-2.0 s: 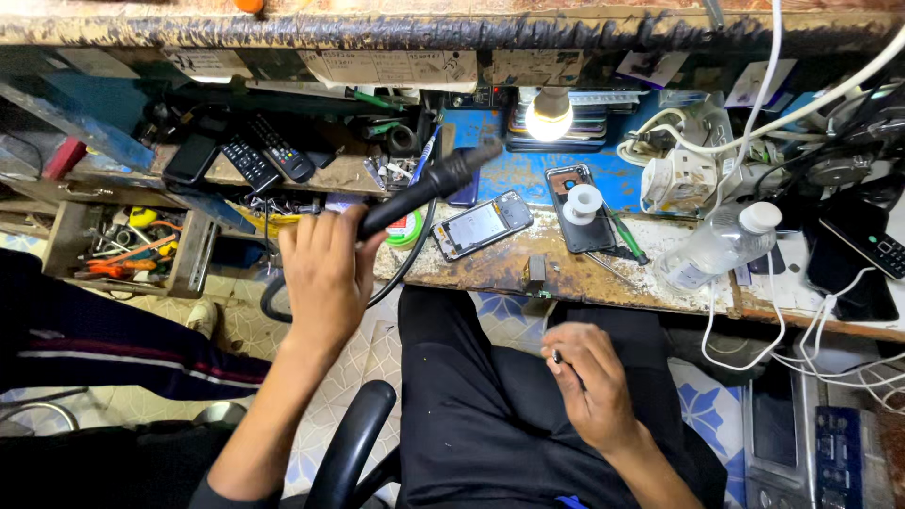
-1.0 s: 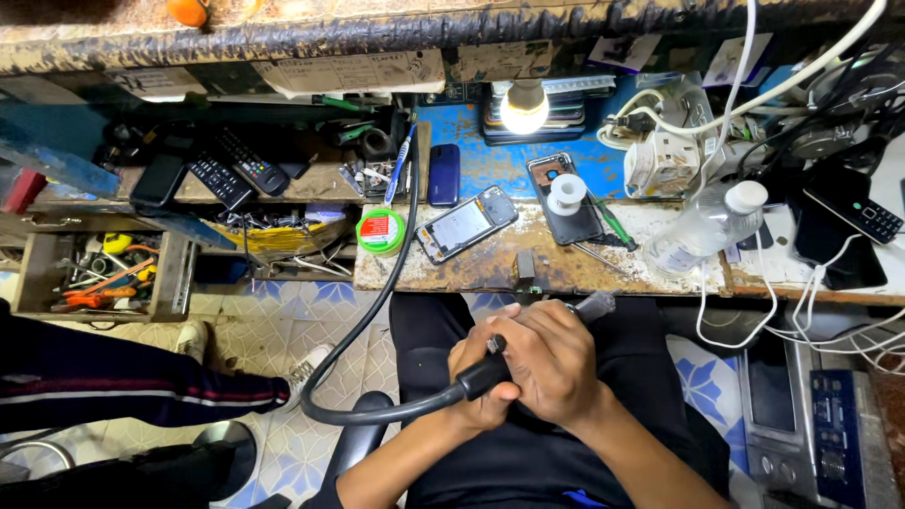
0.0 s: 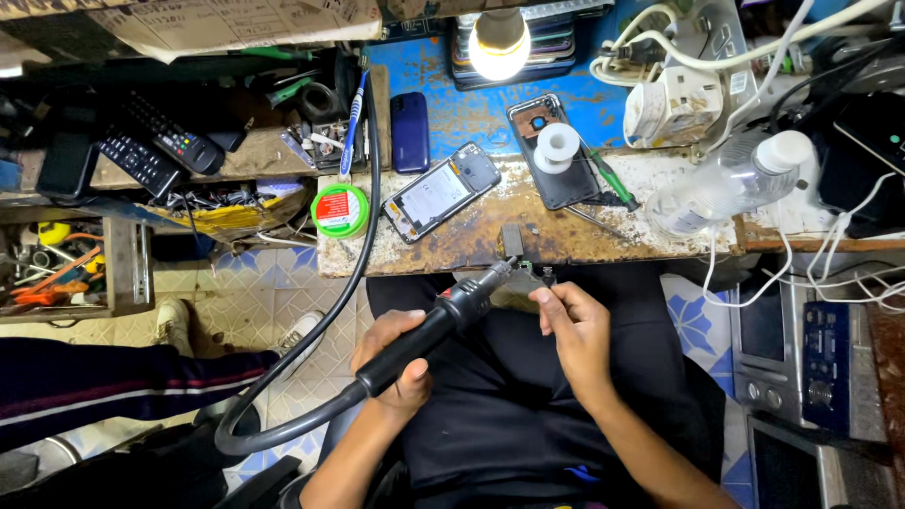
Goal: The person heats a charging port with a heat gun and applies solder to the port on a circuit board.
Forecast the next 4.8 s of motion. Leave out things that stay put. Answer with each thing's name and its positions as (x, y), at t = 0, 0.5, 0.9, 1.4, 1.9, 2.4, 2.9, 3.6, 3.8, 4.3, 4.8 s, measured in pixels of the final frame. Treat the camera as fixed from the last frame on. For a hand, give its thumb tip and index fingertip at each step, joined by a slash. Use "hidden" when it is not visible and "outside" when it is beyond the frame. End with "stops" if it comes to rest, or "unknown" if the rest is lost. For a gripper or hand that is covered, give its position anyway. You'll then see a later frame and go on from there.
black heat gun with hose: (438, 325) (445, 331) (473, 344) (474, 348) (484, 337) (468, 330) (457, 290) (502, 262) (508, 265) (513, 271) (517, 274)
metal tweezers: (549, 283) (546, 320) (504, 368) (509, 363) (528, 282) (526, 283) (525, 284) hidden hidden hidden hidden
left hand: (415, 367)/(414, 318) (449, 357)/(440, 327) (497, 371)/(489, 355) (497, 370)/(493, 366) (501, 393)/(479, 375) (482, 393)/(456, 373) (455, 342)/(439, 303) (531, 278)/(527, 255) (537, 283)/(531, 257) (541, 296)/(535, 267) (542, 296)/(536, 273)
right hand: (545, 293)/(531, 302) (546, 318)/(550, 333) (507, 371)/(504, 353) (513, 373)/(505, 355) (528, 288)/(516, 305) (522, 288)/(509, 298) (521, 284)/(515, 307) (533, 280)/(530, 316) (533, 299)/(530, 325) (532, 287)/(533, 323) (560, 295)/(561, 323)

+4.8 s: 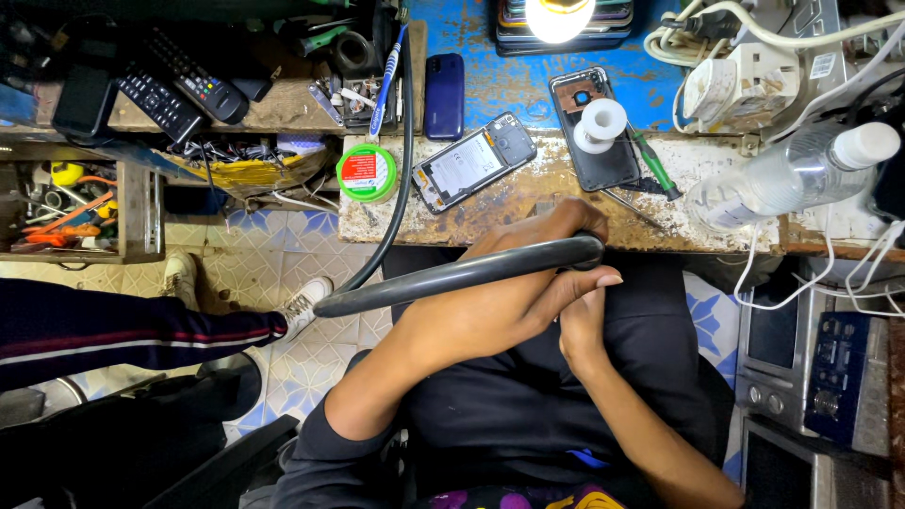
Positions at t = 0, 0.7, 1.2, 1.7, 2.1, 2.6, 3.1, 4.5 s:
left hand: (610, 281)/(599, 256) (614, 280)/(598, 250) (613, 273)/(598, 247) (612, 276)/(600, 250) (610, 277)/(593, 251) (609, 280)/(588, 259) (609, 280)/(588, 255) (597, 283)/(577, 263)

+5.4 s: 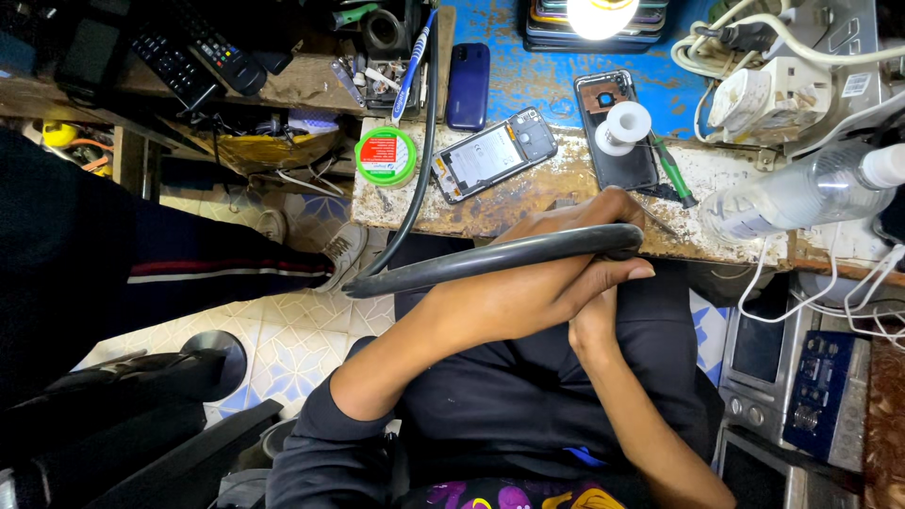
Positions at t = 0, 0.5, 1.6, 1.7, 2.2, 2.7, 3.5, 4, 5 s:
black heat gun with hose: (619, 245) (623, 247) (547, 233) (553, 235) (624, 249) (641, 253) (646, 256) (636, 248) (644, 255)
left hand: (645, 273)/(627, 249) (647, 276)/(626, 253) (580, 260)/(568, 221) (582, 258)/(575, 226) (648, 274)/(638, 240) (665, 278)/(645, 249) (668, 281)/(644, 253) (666, 272)/(645, 247) (665, 281)/(641, 260)
right hand: (592, 285)/(587, 304) (581, 269)/(575, 290) (573, 261)/(581, 290) (579, 262)/(582, 289) (607, 303)/(609, 309) (605, 303)/(617, 320) (605, 306)/(615, 320) (606, 296)/(612, 314) (606, 287)/(613, 315)

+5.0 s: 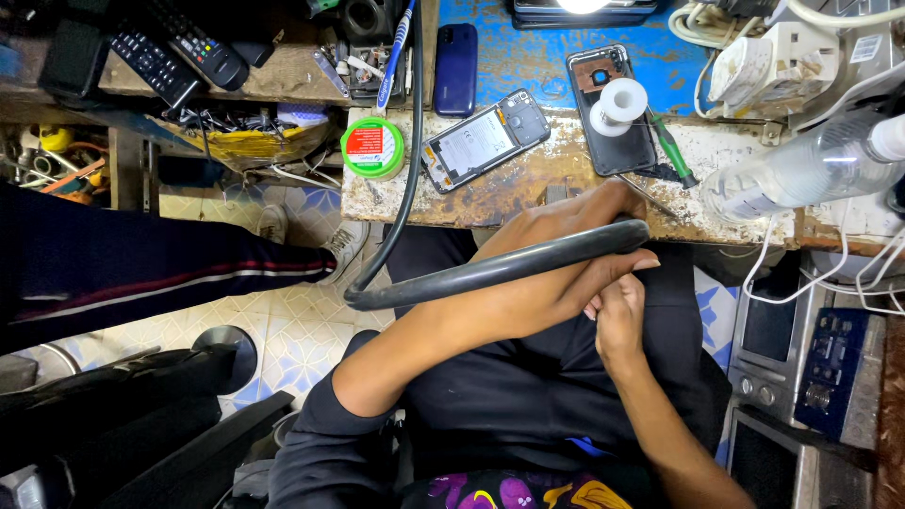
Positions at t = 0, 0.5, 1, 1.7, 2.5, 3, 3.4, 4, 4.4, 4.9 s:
black heat gun with hose: (626, 235) (609, 226) (610, 225) (612, 230) (647, 153) (626, 140) (639, 161) (656, 183) (658, 188) (670, 208)
left hand: (648, 261)/(624, 240) (639, 257)/(623, 227) (637, 251)/(623, 226) (637, 259)/(620, 232) (674, 205)/(658, 141) (657, 170)/(643, 120) (666, 192)/(676, 141) (671, 229)/(634, 183) (671, 228)/(651, 180) (687, 240)/(700, 171)
right hand: (603, 269)/(611, 297) (591, 266)/(602, 291) (598, 279)/(608, 299) (582, 264)/(596, 284) (577, 249)/(590, 275) (575, 252)/(576, 274) (578, 257)/(575, 276) (574, 250)/(593, 281) (577, 255)/(595, 284) (580, 264)/(598, 287)

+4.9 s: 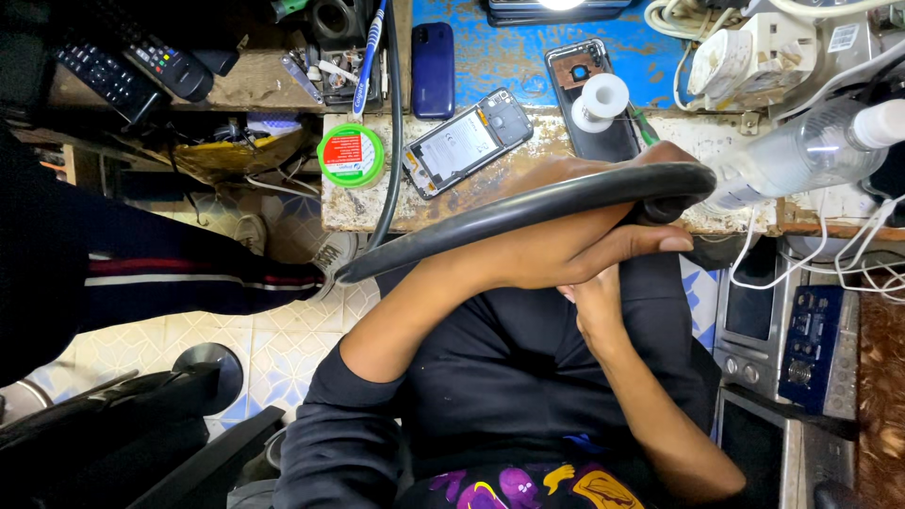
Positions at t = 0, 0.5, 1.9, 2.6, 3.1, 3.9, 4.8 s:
black heat gun with hose: (659, 208) (660, 209) (668, 218) (669, 221) (669, 226) (476, 191) (361, 189)
left hand: (679, 242)/(686, 169) (683, 239)/(686, 176) (689, 253)/(683, 209) (688, 252)/(685, 207) (689, 263)/(693, 207) (457, 252)/(464, 185) (284, 223)/(274, 212)
right hand: (567, 262)/(586, 284) (584, 274)/(600, 290) (591, 294)/(603, 308) (589, 293)/(601, 305) (573, 272)/(585, 283) (561, 245)/(564, 272) (560, 246)/(550, 268)

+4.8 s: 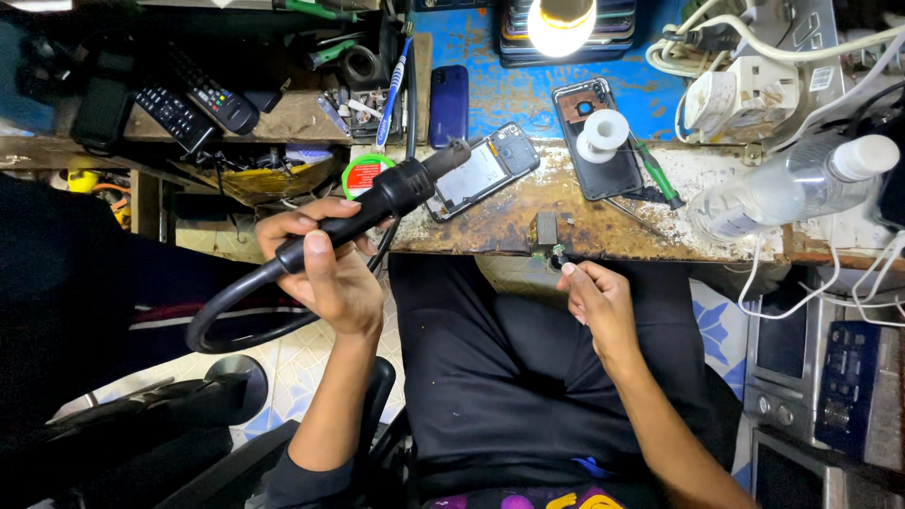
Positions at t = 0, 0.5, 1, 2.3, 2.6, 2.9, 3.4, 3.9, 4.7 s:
black heat gun with hose: (376, 206) (312, 82) (324, 18) hidden hidden hidden hidden hidden hidden
left hand: (310, 234)/(302, 225) (330, 123)/(306, 100) outside unknown
right hand: (568, 267)/(559, 287) (568, 270)/(559, 291) (562, 275)/(555, 295) (562, 274)/(551, 287) (564, 277)/(553, 287) (563, 278)/(555, 292) (565, 272)/(552, 287) (561, 274)/(551, 294) (551, 276)/(541, 298)

